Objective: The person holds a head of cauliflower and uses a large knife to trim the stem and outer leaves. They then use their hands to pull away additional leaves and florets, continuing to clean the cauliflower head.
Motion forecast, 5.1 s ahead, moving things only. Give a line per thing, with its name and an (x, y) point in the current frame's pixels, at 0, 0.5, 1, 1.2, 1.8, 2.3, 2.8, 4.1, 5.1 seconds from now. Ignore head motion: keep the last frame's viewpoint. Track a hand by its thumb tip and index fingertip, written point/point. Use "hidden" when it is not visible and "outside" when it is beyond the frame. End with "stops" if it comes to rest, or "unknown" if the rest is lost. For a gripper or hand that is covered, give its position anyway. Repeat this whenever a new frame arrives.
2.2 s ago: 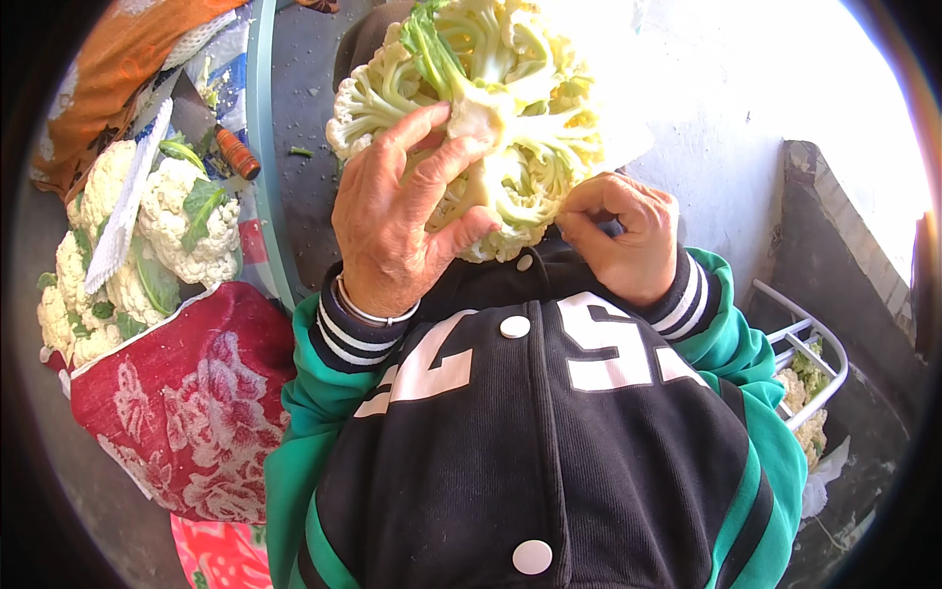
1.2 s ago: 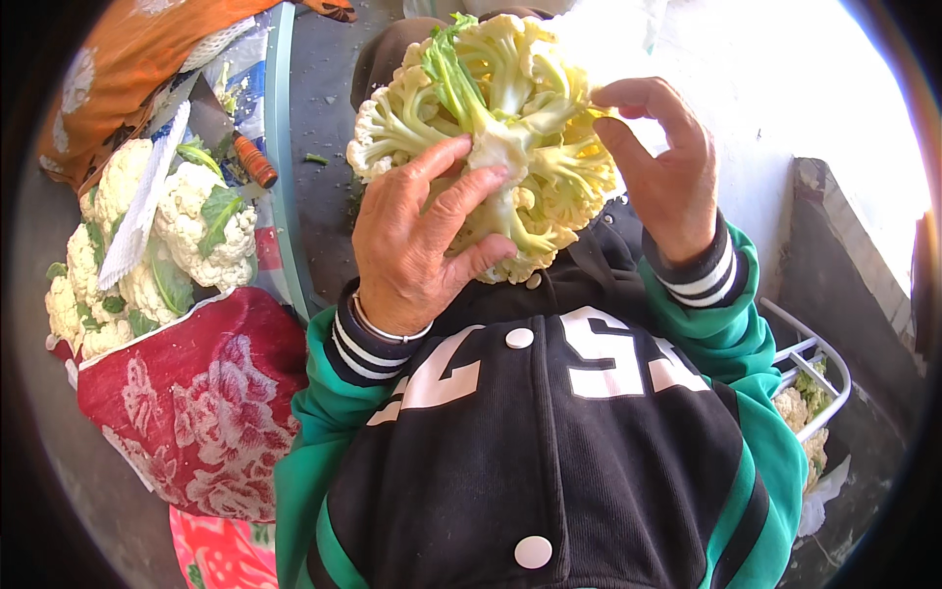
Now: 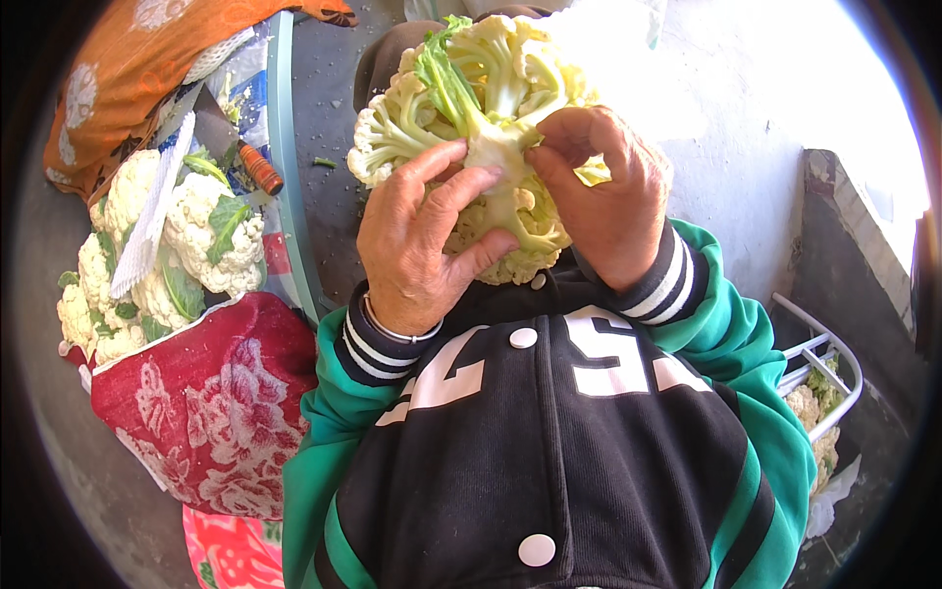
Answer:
leafy green cauliflower stalk: (440, 80) (440, 80) (440, 80) (440, 80) (440, 80) (440, 80) (440, 80) (446, 47) (435, 73)
left hand: (514, 239)/(485, 165) (509, 238)/(489, 167) (513, 238)/(489, 167) (510, 236)/(487, 167) (520, 238)/(484, 168) (525, 240)/(487, 171) (479, 204)/(460, 152) (477, 153)/(484, 117) (462, 204)/(430, 174)
right hand: (536, 155)/(545, 135) (535, 148)/(540, 136) (537, 157)/(542, 144) (538, 156)/(537, 143) (687, 131)/(689, 126) (722, 136)/(728, 124) (503, 178)/(518, 116) (511, 187)/(528, 135) (530, 195)/(528, 134)

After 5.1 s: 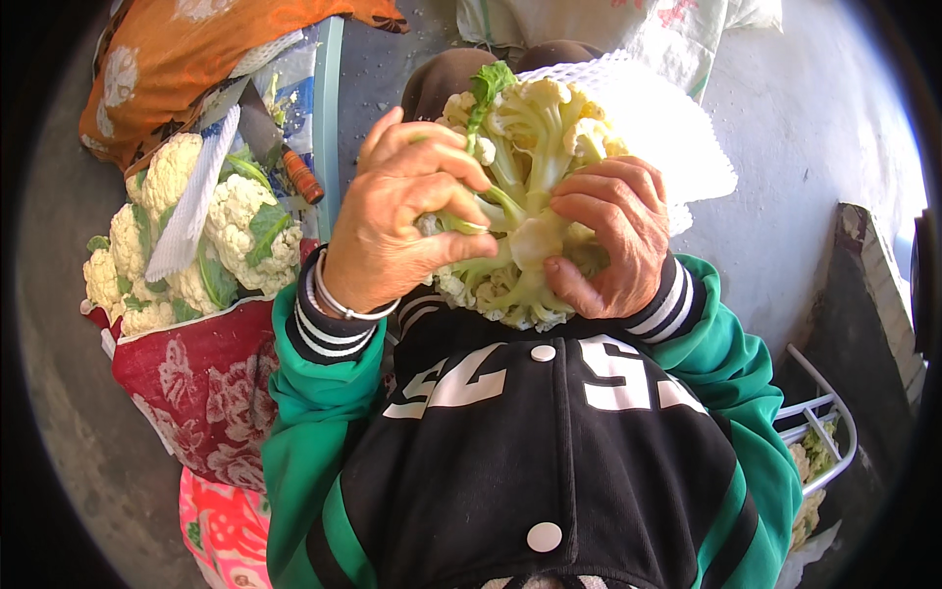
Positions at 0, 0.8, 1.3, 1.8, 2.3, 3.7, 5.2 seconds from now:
large cauliflower head: (530, 203) (514, 204) (515, 206) (519, 206) (519, 208) (512, 210) (518, 216)
leafy green cauliflower stalk: (477, 133) (328, 209) hidden hidden hidden hidden hidden
slender green cauliflower leaf: (497, 150) (497, 150) (477, 139) (483, 190) (494, 218) hidden hidden
left hand: (490, 258)/(464, 228) (361, 204)/(345, 180) (519, 252)/(528, 194) (533, 255)/(503, 191) (536, 253)/(507, 216) (365, 214)/(350, 196) (572, 274)/(496, 243)
right hand: (555, 256)/(560, 204) (556, 250)/(561, 200) (558, 249)/(562, 199) (557, 251)/(563, 201) (560, 252)/(563, 207) (561, 248)/(564, 203) (550, 268)/(562, 227)

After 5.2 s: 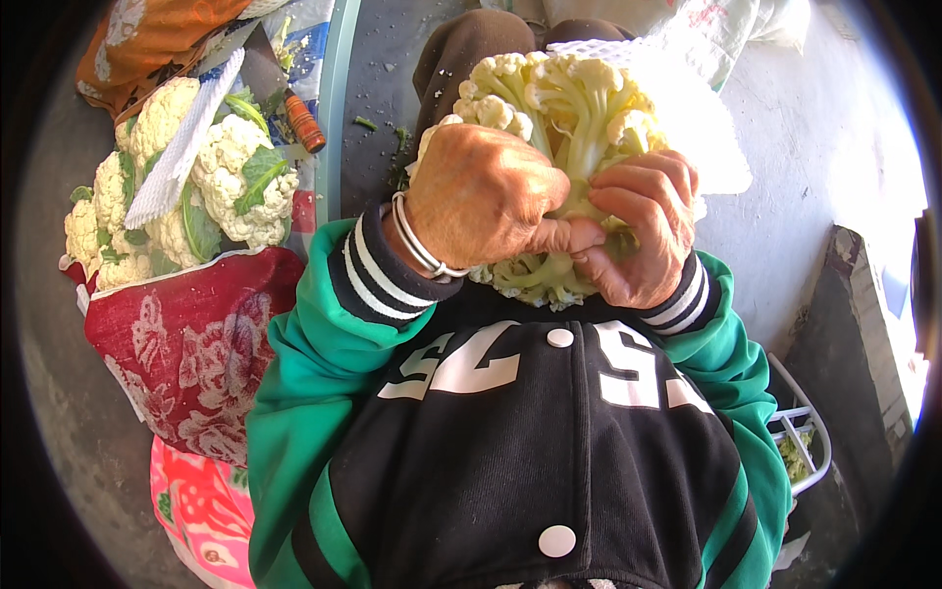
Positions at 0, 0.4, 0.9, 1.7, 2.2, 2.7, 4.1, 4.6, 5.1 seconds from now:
left hand: (600, 245)/(519, 204) (590, 235)/(532, 227) (538, 128)/(548, 100) (556, 127)/(552, 126) (325, 129)/(320, 118) (536, 162)/(533, 139) (579, 215)/(574, 166) (579, 215)/(575, 171) (590, 201)/(559, 144)
right hand: (573, 238)/(595, 195) (569, 244)/(600, 188) (596, 230)/(622, 177) (620, 220)/(654, 168) (668, 200)/(693, 162) (679, 187)/(694, 159) (620, 193)/(621, 185) (615, 191)/(609, 192) (641, 191)/(641, 192)

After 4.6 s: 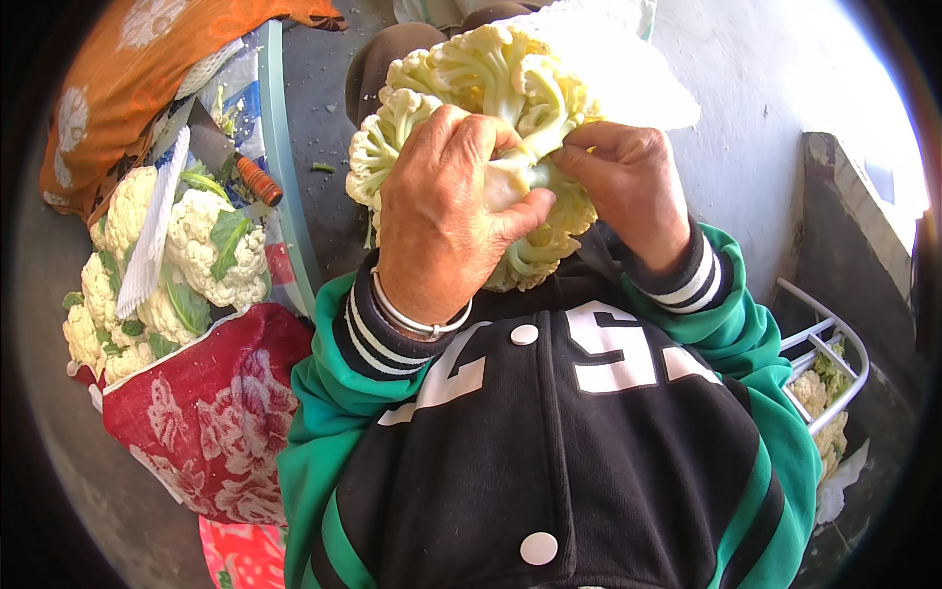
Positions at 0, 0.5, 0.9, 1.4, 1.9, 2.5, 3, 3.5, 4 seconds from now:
left hand: (528, 188)/(506, 145) (532, 170)/(485, 125) (528, 161)/(477, 113) (534, 151)/(477, 105) (525, 133)/(472, 112) (519, 126)/(470, 113) (524, 135)/(474, 119) (524, 132)/(475, 116) (516, 129)/(472, 114)
right hand: (558, 155)/(554, 158) (580, 145)/(581, 145) (742, 130)/(740, 125) (621, 161)/(624, 149) (570, 204)/(551, 181) (553, 192)/(538, 177) (560, 176)/(551, 161) (702, 109)/(711, 111) (599, 189)/(598, 182)

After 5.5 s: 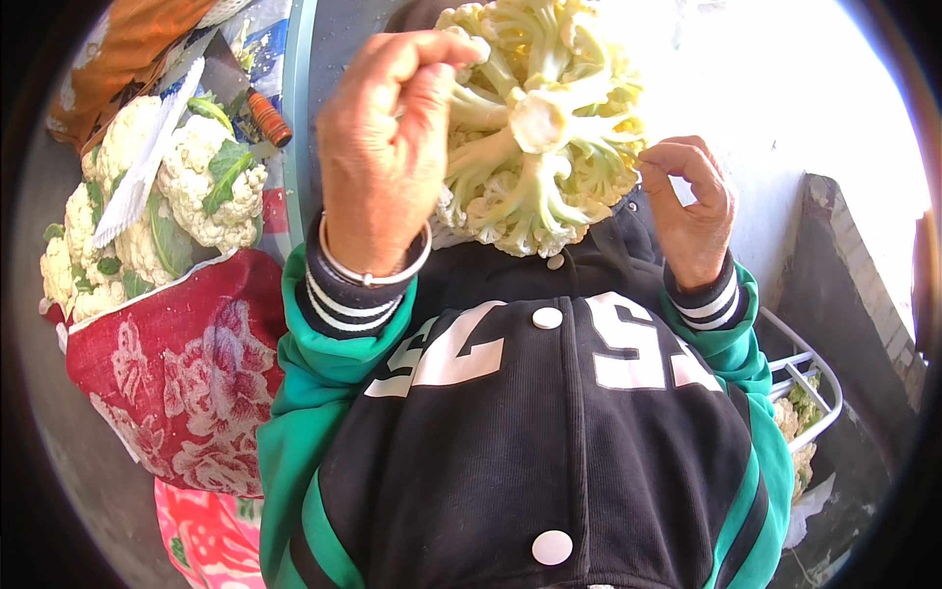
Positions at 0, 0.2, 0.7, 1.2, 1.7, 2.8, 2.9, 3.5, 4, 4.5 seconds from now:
large cauliflower head: (518, 122) (515, 122) (506, 128) (452, 135) (416, 133) (471, 100) (469, 101) (479, 104) (478, 108) (475, 111)
left hand: (459, 65)/(470, 59) (390, 83)/(393, 69) (408, 103)/(401, 85) (374, 129)/(360, 117) (342, 136)/(337, 128) (396, 119)/(390, 107) stops
right hand: (644, 166)/(645, 156) (639, 165)/(638, 156) (625, 161)/(627, 151) (566, 157)/(561, 141) (527, 143)/(518, 111) (607, 99)/(596, 100) (598, 92)/(597, 80) (555, 5)/outside (550, 3)/outside outside

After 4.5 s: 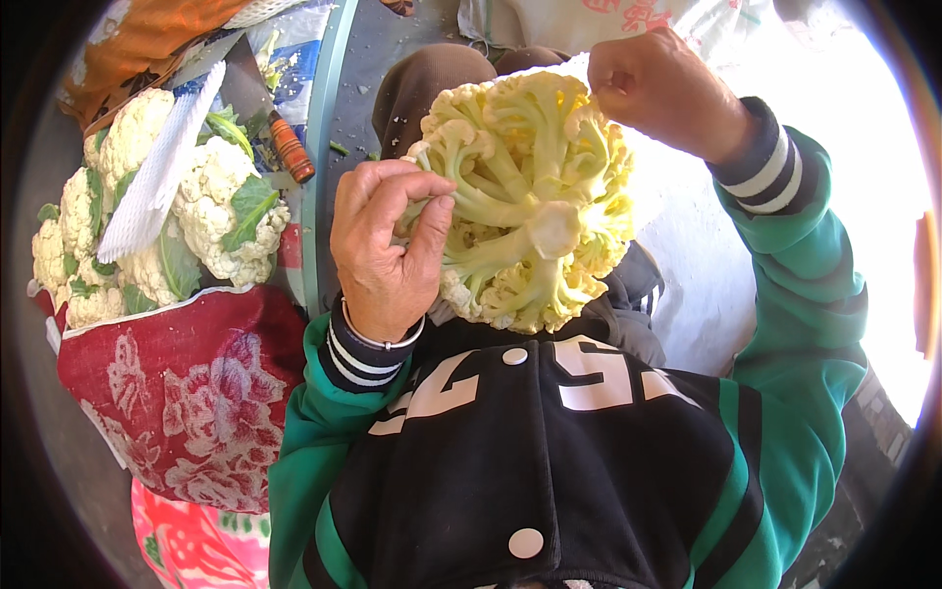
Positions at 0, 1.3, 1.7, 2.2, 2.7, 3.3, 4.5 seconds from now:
large cauliflower head: (517, 200) (516, 202) (516, 203) (528, 216) (526, 218) (676, 211) (552, 140)
left hand: (444, 199)/(440, 189) (369, 178)/(387, 156) (375, 178)/(397, 158) (394, 188)/(414, 165) (404, 197)/(417, 167) (441, 190)/(452, 180) (352, 136)/(438, 83)
right hand: (609, 88)/(609, 84) (527, 264)/(510, 187) (521, 260)/(501, 182) (495, 245)/(516, 191) (492, 232)/(510, 194) (697, 230)/(704, 186) (650, 106)/(619, 66)

